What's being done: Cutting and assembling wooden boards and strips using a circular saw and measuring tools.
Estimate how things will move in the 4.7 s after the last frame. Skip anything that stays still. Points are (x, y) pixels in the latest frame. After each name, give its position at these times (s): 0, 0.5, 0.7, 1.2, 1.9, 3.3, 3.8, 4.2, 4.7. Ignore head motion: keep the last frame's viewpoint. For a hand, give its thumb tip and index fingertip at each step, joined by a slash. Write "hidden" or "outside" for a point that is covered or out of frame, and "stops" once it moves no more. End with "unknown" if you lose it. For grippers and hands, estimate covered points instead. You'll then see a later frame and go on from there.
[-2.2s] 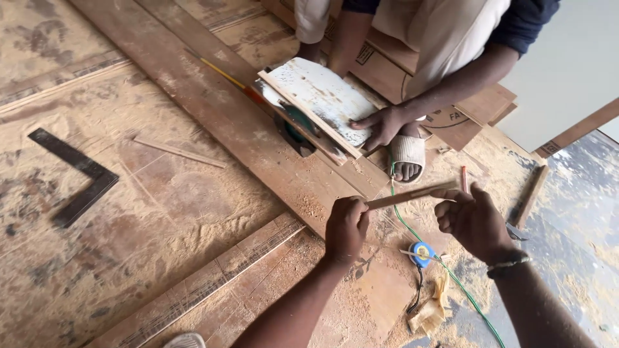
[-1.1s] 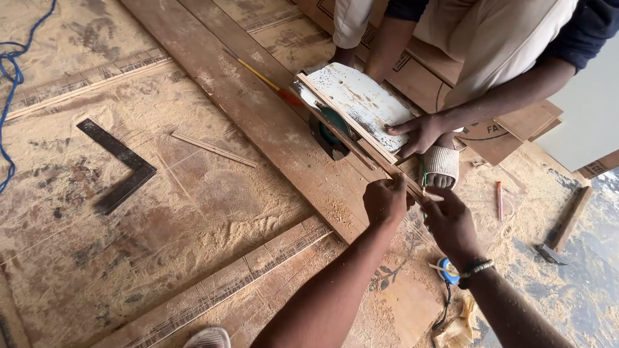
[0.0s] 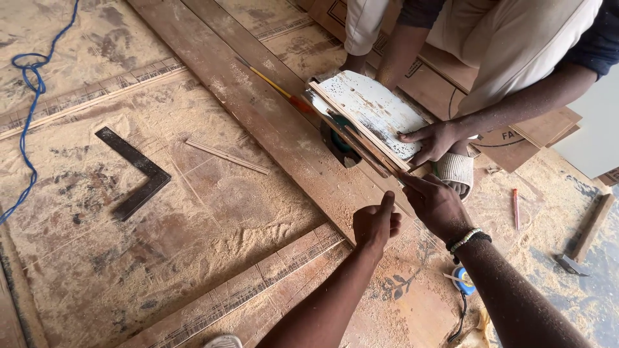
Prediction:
short wooden strip: (372, 150) (375, 147) (372, 145) (367, 145) (365, 140) (363, 137) (370, 137) (368, 135) (375, 145)
left hand: (391, 194)/(394, 211) (396, 173)/(404, 193) (391, 162)/(401, 183) (387, 163)/(396, 183) (384, 161)/(394, 184) (379, 154)/(391, 178) (386, 159)/(392, 172) (405, 183)/(408, 201) (425, 258)/(418, 262)
right hand: (405, 191)/(399, 173) (407, 184)/(400, 172) (404, 184)/(397, 172) (402, 187)/(395, 175) (402, 184)/(391, 170) (399, 177)/(397, 167) (400, 169)/(411, 160) (399, 168)/(419, 162) (467, 192)/(458, 197)

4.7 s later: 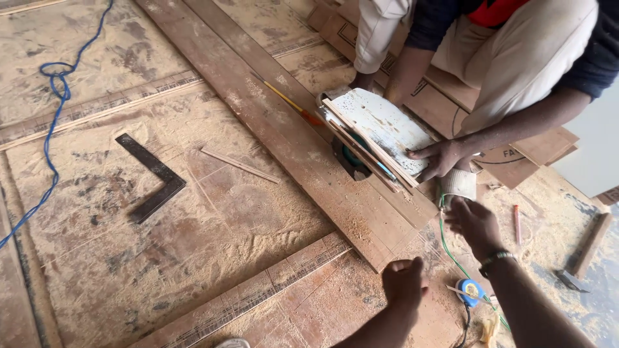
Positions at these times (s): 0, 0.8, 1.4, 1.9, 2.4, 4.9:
short wooden strip: (371, 153) (422, 208) (403, 281) (453, 308) (432, 315) (355, 297)
thin white-tipped wooden offcut: hidden hidden (327, 201) (327, 201) (327, 201) (357, 278)
left hand: (421, 260)/(415, 265) (423, 309)/(419, 317) outside (430, 302)/(425, 273) (413, 313)/(410, 307) (342, 303)/(337, 303)
right hand: (460, 197)/(452, 202) (460, 241)/(452, 247) (456, 280)/(449, 281) (488, 312)/(480, 312) outside unknown

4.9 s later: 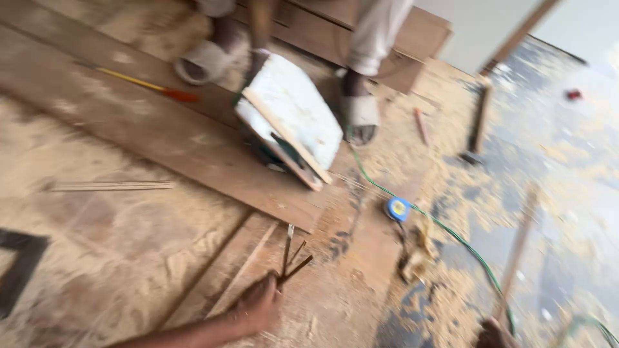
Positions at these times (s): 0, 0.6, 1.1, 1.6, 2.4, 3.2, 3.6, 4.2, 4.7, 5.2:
short wooden strip: (294, 271) (448, 288) hidden hidden hidden hidden hidden hidden hidden hidden
long wooden strip: hidden (468, 288) (467, 247) (416, 239) (383, 252) (396, 254) (400, 221) (375, 175) (376, 155) (384, 155)
bundle of wooden strips: hidden (508, 299) (480, 269) stops
left hand: (280, 287)/(276, 288) (447, 325)/(424, 294) (404, 264)/(397, 259) (432, 252)/(431, 258) (398, 261)/(395, 267) (387, 243)/(392, 238) (376, 202)/(385, 201) (367, 172)/(374, 168) (362, 149)/(372, 147) (363, 140)/(376, 152)

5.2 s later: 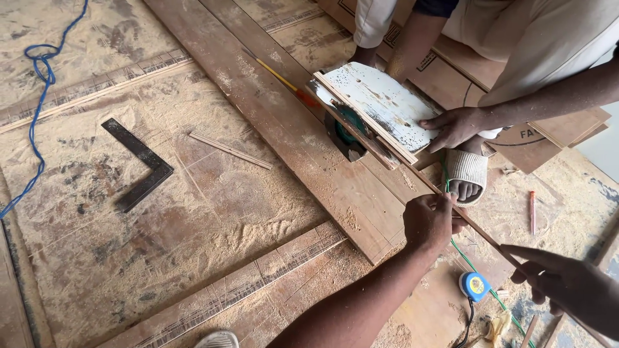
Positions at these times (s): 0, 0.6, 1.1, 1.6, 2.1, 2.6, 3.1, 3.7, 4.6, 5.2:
long wooden strip: (464, 217) (442, 198) (449, 213) (471, 230) (461, 215) (443, 200) (450, 214) (431, 198) (398, 170) (406, 180)
left hand: (450, 192)/(458, 208) (426, 179)/(435, 186) (435, 199)/(440, 212) (457, 206)/(455, 222) (455, 198)/(459, 212) (444, 190)/(451, 200) (453, 199)/(453, 215) (441, 188)/(441, 207) (446, 210)/(450, 228) (439, 205)/(445, 224)
right hand: (533, 282)/(509, 247) (496, 258)/(489, 234) (495, 273)/(489, 248) (532, 279)/(511, 260) (522, 265)/(512, 250) (504, 261)/(496, 242) (512, 267)/(499, 260) (502, 264)/(487, 241) (469, 243)/(458, 226) (501, 271)/(485, 245)

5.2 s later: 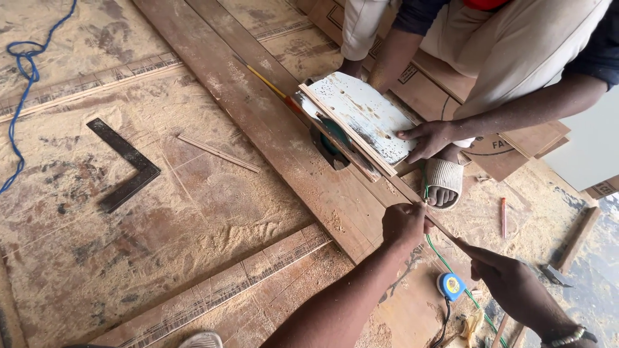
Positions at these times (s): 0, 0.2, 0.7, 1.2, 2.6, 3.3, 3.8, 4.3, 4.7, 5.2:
long wooden strip: (392, 181) (390, 180) (372, 163) (361, 152) (343, 136) (357, 91) (371, 135) (386, 166) (391, 163) (399, 169)
left hand: (422, 204)/(428, 222) (421, 200)/(424, 225) (418, 204)/(421, 231) (360, 314)/(323, 301) (309, 313)/(273, 305) (304, 314)/(278, 301) (358, 227)/(346, 223) (320, 138)/(316, 122) (324, 138)/(317, 126) (326, 133)/(327, 132)
right hand: (479, 264)/(464, 241) (476, 262)/(460, 240) (456, 248)/(443, 224) (440, 231)/(425, 204) (412, 207)/(405, 190) (402, 174)/(396, 179) (480, 224)/(470, 211) (500, 224)/(493, 217) (520, 215)/(514, 214) (508, 222)/(504, 197)

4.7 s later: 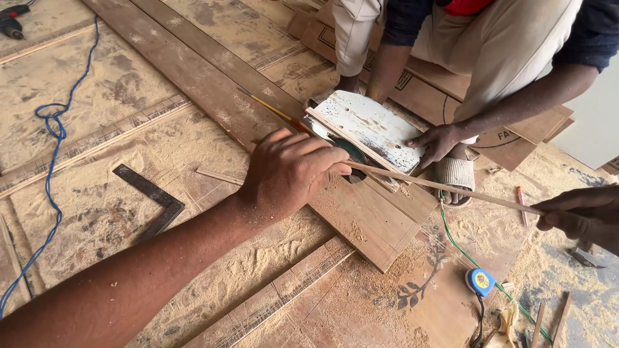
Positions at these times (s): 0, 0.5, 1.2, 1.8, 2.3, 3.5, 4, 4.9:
long wooden strip: (411, 180) (420, 185) (427, 196) (405, 184) (383, 173) (392, 172) (381, 172) (395, 176)
left hand: (348, 171)/(340, 160) (347, 163)/(348, 162) (409, 317)/(430, 258) outside/(345, 345) outside/(341, 346) outside/(384, 336) (440, 200)/(448, 216) (451, 217)/(446, 237)
right hand: (547, 215)/(541, 214) (536, 225)/(528, 199) (534, 283)/(525, 265) (506, 262)/(497, 245) (481, 248)/(474, 233) (487, 244)/(475, 226) (466, 237)/(458, 222) (488, 248)/(473, 225)

